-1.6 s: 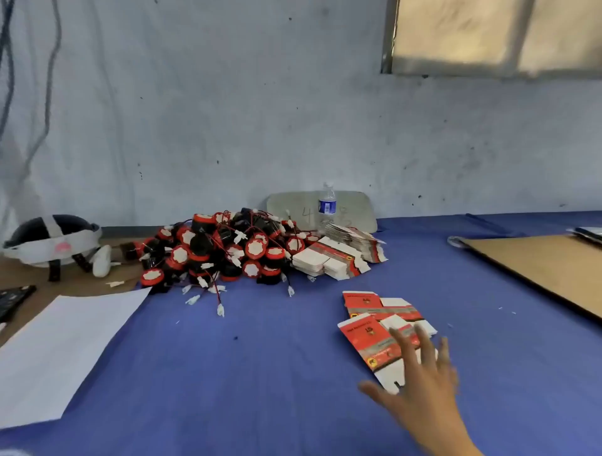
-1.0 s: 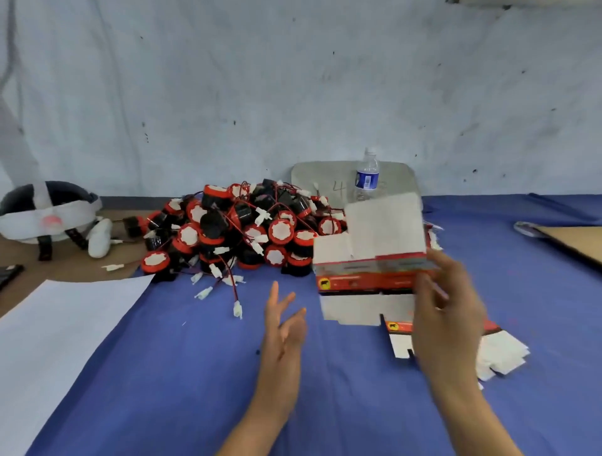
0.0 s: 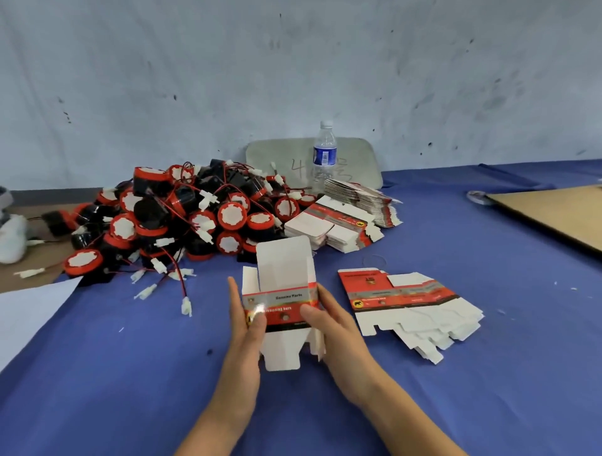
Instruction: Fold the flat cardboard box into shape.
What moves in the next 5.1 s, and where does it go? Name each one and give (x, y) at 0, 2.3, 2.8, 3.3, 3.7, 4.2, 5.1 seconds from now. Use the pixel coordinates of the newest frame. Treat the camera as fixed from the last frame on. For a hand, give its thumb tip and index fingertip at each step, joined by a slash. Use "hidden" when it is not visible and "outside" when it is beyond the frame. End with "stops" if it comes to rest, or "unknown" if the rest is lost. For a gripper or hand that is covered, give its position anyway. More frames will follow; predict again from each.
red and white cardboard box: (282, 306) hidden (292, 307) (269, 325) (282, 314) (286, 313) (278, 320)

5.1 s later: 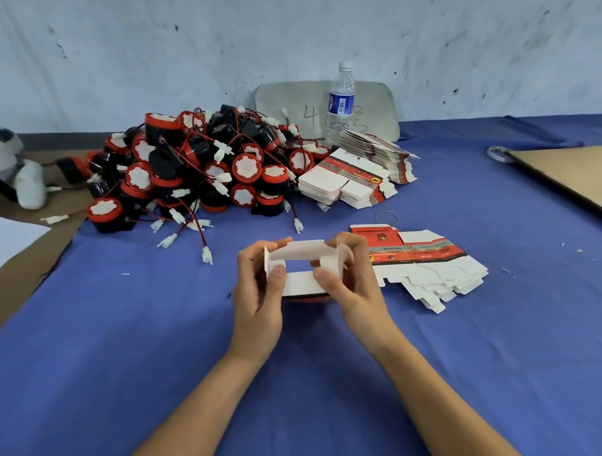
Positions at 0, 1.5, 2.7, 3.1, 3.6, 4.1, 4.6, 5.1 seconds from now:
red and white cardboard box: (304, 273) (308, 281) (300, 280) (306, 282) (322, 288) (321, 287) (319, 286) (316, 280)
left hand: (280, 261)/(279, 246) (300, 268)/(299, 281) (323, 275)/(310, 257) (310, 296)/(293, 226) (346, 318)/(292, 231) (340, 304)/(293, 233) (341, 297)/(290, 230) (339, 316)/(291, 232)
right hand: (314, 270)/(327, 252) (317, 265)/(306, 250) (307, 281)/(294, 242) (307, 280)/(311, 223) (312, 279)/(309, 229) (316, 282)/(308, 235) (315, 273)/(316, 223) (329, 268)/(310, 228)

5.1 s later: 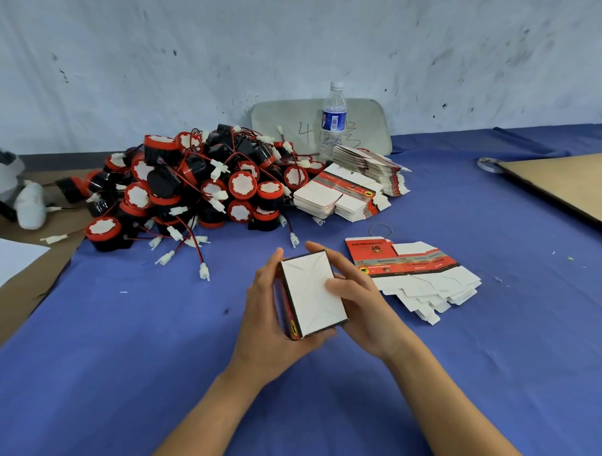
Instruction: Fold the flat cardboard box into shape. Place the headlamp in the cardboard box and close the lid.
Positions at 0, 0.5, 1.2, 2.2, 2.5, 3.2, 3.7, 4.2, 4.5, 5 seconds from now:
red and white cardboard box: (310, 294) (323, 282) (316, 277) (320, 272) (320, 272) (320, 294) (327, 289) (320, 286) (326, 285) (328, 283)
red and black headlamp: (162, 149) (162, 149) (152, 155) (272, 358) (239, 360) (308, 259) (323, 287) (321, 295) (321, 288) (319, 287)
left hand: (334, 330)/(285, 248) (304, 314)/(291, 247) (153, 115)/(167, 130) (225, 248)/(246, 251) (261, 251)/(275, 257) (322, 292)/(302, 262) (340, 305)/(323, 266) (325, 299)/(321, 295) (339, 301)/(330, 290) (341, 301)/(326, 296)
right hand: (322, 283)/(304, 244) (315, 293)/(328, 221) (319, 290)/(295, 282) (283, 343)/(253, 315) (258, 357)/(259, 328) (339, 263)/(333, 254) (347, 271)/(339, 272) (342, 282)/(322, 282) (363, 262)/(364, 259) (363, 269)/(357, 269)

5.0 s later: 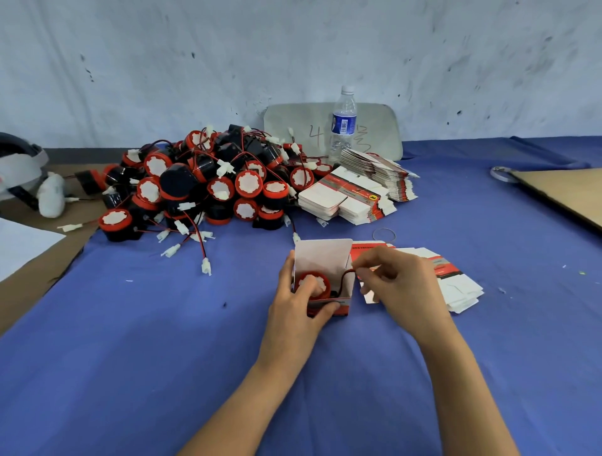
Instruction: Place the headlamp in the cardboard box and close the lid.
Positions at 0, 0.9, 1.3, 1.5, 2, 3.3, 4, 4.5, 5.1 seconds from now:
red and white cardboard box: (324, 282) (317, 276) (315, 275) (316, 274) (318, 277) (318, 274) (310, 274) (302, 274) (305, 278)
red and black headlamp: (314, 286) (316, 286) (310, 284) (308, 281) (311, 280) (315, 279) (312, 281) (302, 277) (292, 278)
left hand: (337, 302)/(322, 296) (320, 298)/(312, 287) (331, 302)/(334, 280) (338, 298)/(333, 275) (333, 299)/(329, 269) (302, 273)/(301, 244) (309, 277)/(313, 263) (306, 279)/(308, 253) (312, 279)/(257, 234)
right hand: (360, 271)/(352, 269) (336, 285)/(331, 274) (335, 286)/(332, 295) (343, 287)/(334, 286) (337, 267)/(339, 262) (333, 274)/(332, 263) (324, 269)/(324, 244) (323, 252)/(301, 249) (309, 267)/(305, 265)

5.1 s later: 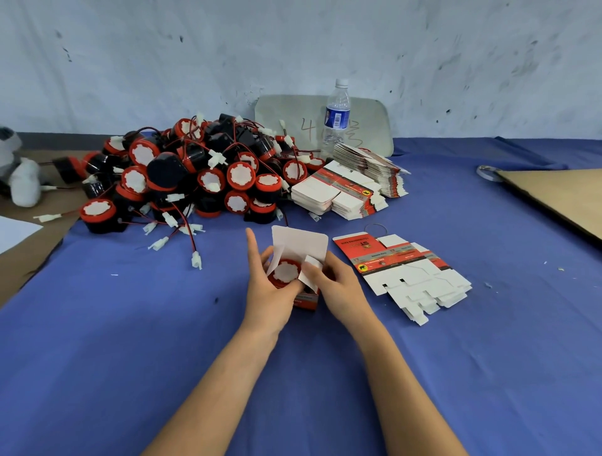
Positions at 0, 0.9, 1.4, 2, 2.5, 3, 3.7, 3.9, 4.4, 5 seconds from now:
red and white cardboard box: (299, 273) (302, 273) (296, 278) (291, 281) (290, 284) (296, 281) (300, 278) (304, 274) (309, 284) (317, 295)
left hand: (306, 274)/(250, 228) (309, 281)/(295, 255) (305, 273)/(293, 241) (297, 290)/(285, 258) (275, 271)/(289, 267) (272, 276)/(282, 271) (301, 266)/(297, 247) (301, 270)/(295, 244) (302, 264)/(307, 260) (310, 267)/(317, 274)
right hand: (303, 262)/(299, 260) (317, 267)/(300, 252) (290, 264)/(286, 250) (289, 281)/(286, 261) (289, 285)/(286, 268) (290, 294)/(285, 275) (286, 302)/(312, 245) (302, 291)/(334, 239) (317, 278)/(320, 258) (333, 272)/(319, 271)

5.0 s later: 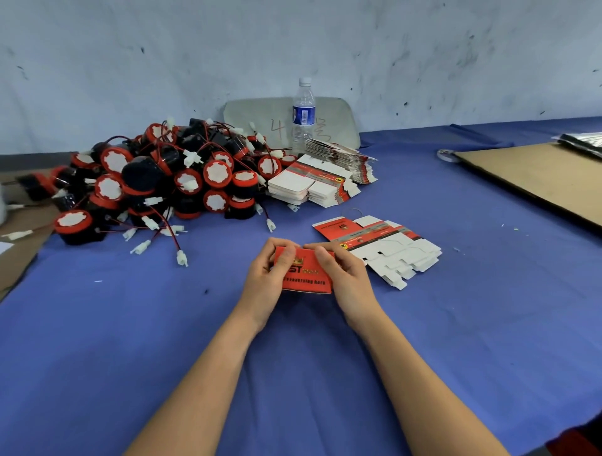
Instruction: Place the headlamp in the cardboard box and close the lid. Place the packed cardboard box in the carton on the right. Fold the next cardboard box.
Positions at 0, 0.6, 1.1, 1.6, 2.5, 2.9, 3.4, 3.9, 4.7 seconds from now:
red and white cardboard box: (363, 238) (363, 238) (363, 238) (353, 217) (295, 240) (281, 236) (285, 241) (292, 249) (266, 251)
left hand: (294, 244)/(302, 251) (257, 232)/(291, 234) (259, 233)/(295, 236) (255, 233)/(290, 237) (277, 241)/(278, 232) (294, 239)/(255, 210) (285, 241)/(229, 210) (282, 242)/(286, 237) (232, 221)/(262, 218)

